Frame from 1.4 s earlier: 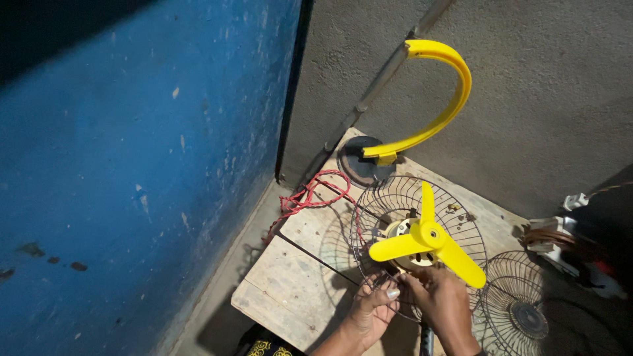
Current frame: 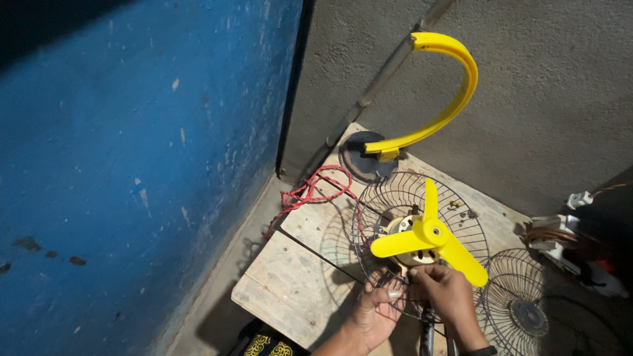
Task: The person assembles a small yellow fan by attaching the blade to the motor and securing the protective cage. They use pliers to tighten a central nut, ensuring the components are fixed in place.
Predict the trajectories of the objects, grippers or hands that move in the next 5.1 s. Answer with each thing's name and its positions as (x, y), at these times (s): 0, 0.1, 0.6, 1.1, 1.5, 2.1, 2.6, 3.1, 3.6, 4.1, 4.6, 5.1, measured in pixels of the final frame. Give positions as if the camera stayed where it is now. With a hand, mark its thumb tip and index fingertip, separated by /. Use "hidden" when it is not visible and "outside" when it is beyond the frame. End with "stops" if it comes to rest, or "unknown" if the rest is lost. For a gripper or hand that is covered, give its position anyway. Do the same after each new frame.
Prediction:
right hand: (416, 273)/(414, 276) (415, 272)/(411, 274) (414, 279)/(415, 270) (411, 278)/(412, 268) (408, 277)/(412, 271) (412, 287)/(408, 266) (405, 277)/(419, 280) (408, 280)/(419, 277) (401, 281)/(417, 279) (408, 283)/(416, 278) stops

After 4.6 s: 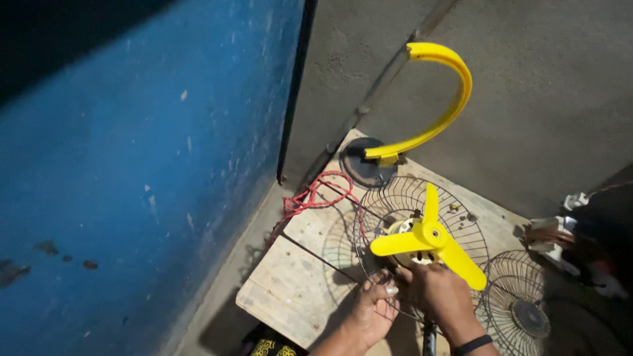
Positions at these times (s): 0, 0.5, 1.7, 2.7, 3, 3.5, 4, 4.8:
fan motor with yellow blades and rear wire cage: (422, 244) (421, 245) (421, 245) (415, 244) (417, 236) (391, 248) (408, 243) (420, 251)
left hand: (387, 287)/(385, 271) (388, 290)/(383, 275) (388, 289)/(393, 273) (377, 283)/(382, 278) (375, 272)/(383, 268) (306, 236)/(320, 239) (337, 205)/(344, 214) (371, 220)/(373, 223)
right hand: (407, 279)/(420, 280) (409, 280)/(415, 274) (412, 285)/(412, 268) (409, 282)/(412, 279) (486, 272)/(489, 275) (466, 217)/(469, 211) (476, 209)/(477, 212) (362, 288)/(358, 287)

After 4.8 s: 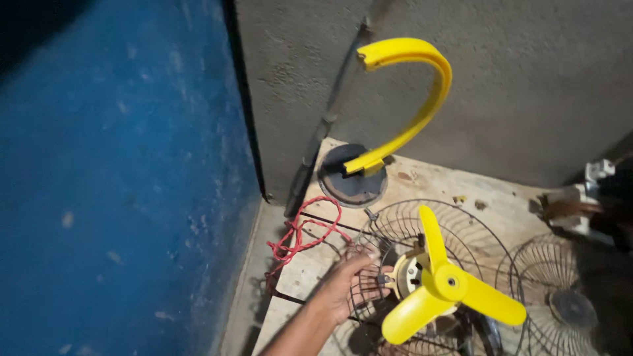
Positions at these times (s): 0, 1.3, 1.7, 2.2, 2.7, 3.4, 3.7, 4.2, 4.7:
fan motor with yellow blades and rear wire cage: (436, 283) (443, 283) (439, 281) (437, 279) (439, 278) (446, 288) (449, 292) (441, 281) (450, 283)
left hand: (371, 257)/(374, 255) (401, 311)/(387, 299) (385, 310)/(389, 298) (388, 318)/(386, 305) (392, 315)/(387, 302) outside/(426, 348) outside/(430, 351) outside/(417, 308) outside/(467, 309)
right hand: (380, 318)/(375, 315) (433, 324)/(422, 315) (435, 317)/(426, 305) (430, 316)/(418, 300) (428, 313)/(416, 302) (451, 336)/(438, 320) (448, 332)/(432, 316) (439, 332)/(421, 316) (444, 319)/(427, 302)

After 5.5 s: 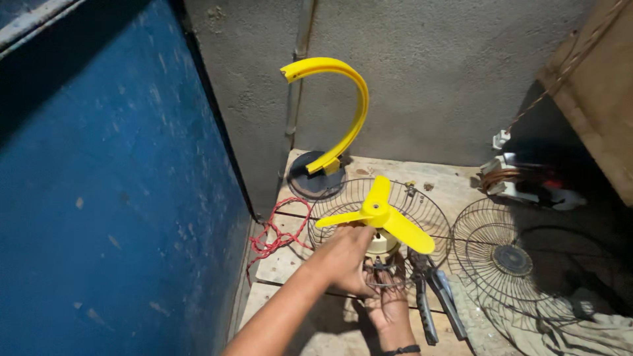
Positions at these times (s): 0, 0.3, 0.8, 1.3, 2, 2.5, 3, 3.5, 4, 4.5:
fan motor with yellow blades and rear wire cage: (378, 229) (379, 230) (381, 229) (376, 209) (365, 201) (364, 203) (362, 200) (360, 200) (357, 190) (354, 193)
left hand: (376, 291)/(370, 234) (374, 292)/(367, 242) (375, 300)/(365, 239) (382, 252)/(377, 213) (373, 209)/(367, 190) (378, 199)/(371, 201) (364, 153)/(371, 169) (364, 154)/(370, 144) (369, 184)/(365, 135) (332, 196)/(357, 141)
right hand: (382, 275)/(385, 263) (384, 276)/(382, 267) (389, 276)/(386, 267) (411, 279)/(408, 270) (376, 227)/(375, 218) (389, 228)/(386, 222) (406, 226)/(399, 217) (393, 219)/(389, 211) (404, 205)/(412, 198) (402, 199)/(410, 193)

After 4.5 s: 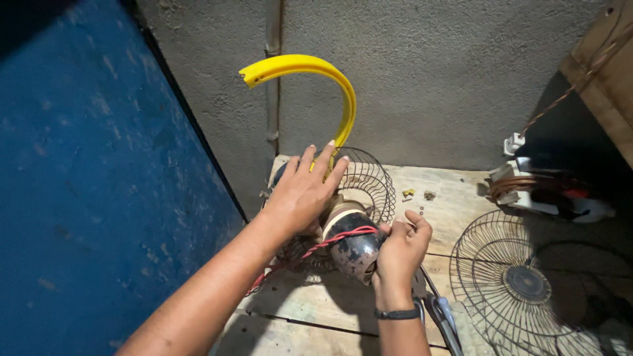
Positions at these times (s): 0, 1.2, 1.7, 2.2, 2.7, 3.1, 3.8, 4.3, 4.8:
fan motor with yellow blades and rear wire cage: (341, 216) (346, 216) (360, 241) (364, 241) (362, 259) (345, 244) (346, 252) (343, 256) (337, 256)
left hand: (314, 221)/(343, 158) (320, 190)/(352, 157) (359, 243)/(356, 205) (338, 285)/(338, 281) (288, 286)/(286, 279) (272, 223)/(281, 217) (368, 252)/(362, 212) (374, 246)/(349, 211) (363, 245)/(346, 210)
right hand: (398, 221)/(408, 213) (399, 239)/(402, 232) (400, 278)/(389, 271) (422, 289)/(416, 282) (424, 238)/(422, 230) (400, 255)/(396, 248) (443, 274)/(442, 265) (404, 258)/(402, 246) (380, 276)/(377, 264)

